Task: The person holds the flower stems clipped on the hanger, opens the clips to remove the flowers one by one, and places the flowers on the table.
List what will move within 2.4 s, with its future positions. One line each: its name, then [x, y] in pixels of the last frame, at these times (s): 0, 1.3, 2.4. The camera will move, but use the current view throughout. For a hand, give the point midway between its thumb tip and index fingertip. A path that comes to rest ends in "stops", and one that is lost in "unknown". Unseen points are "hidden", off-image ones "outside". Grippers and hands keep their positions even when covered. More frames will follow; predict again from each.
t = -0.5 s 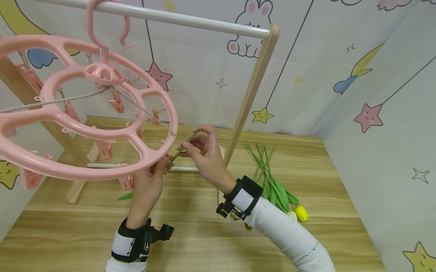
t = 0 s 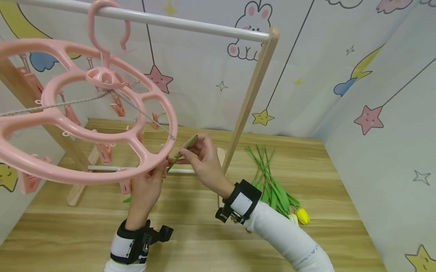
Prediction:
white tulip with green stem: [168, 169] [188, 170] hidden
right hand: [182, 146] [201, 135] unknown

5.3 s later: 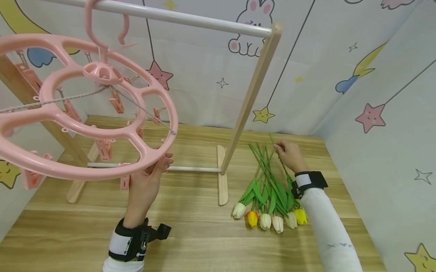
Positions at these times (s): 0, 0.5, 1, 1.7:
white tulip with green stem: [286, 175] [281, 177] [278, 182] hidden
right hand: [269, 145] [264, 152] [262, 157] unknown

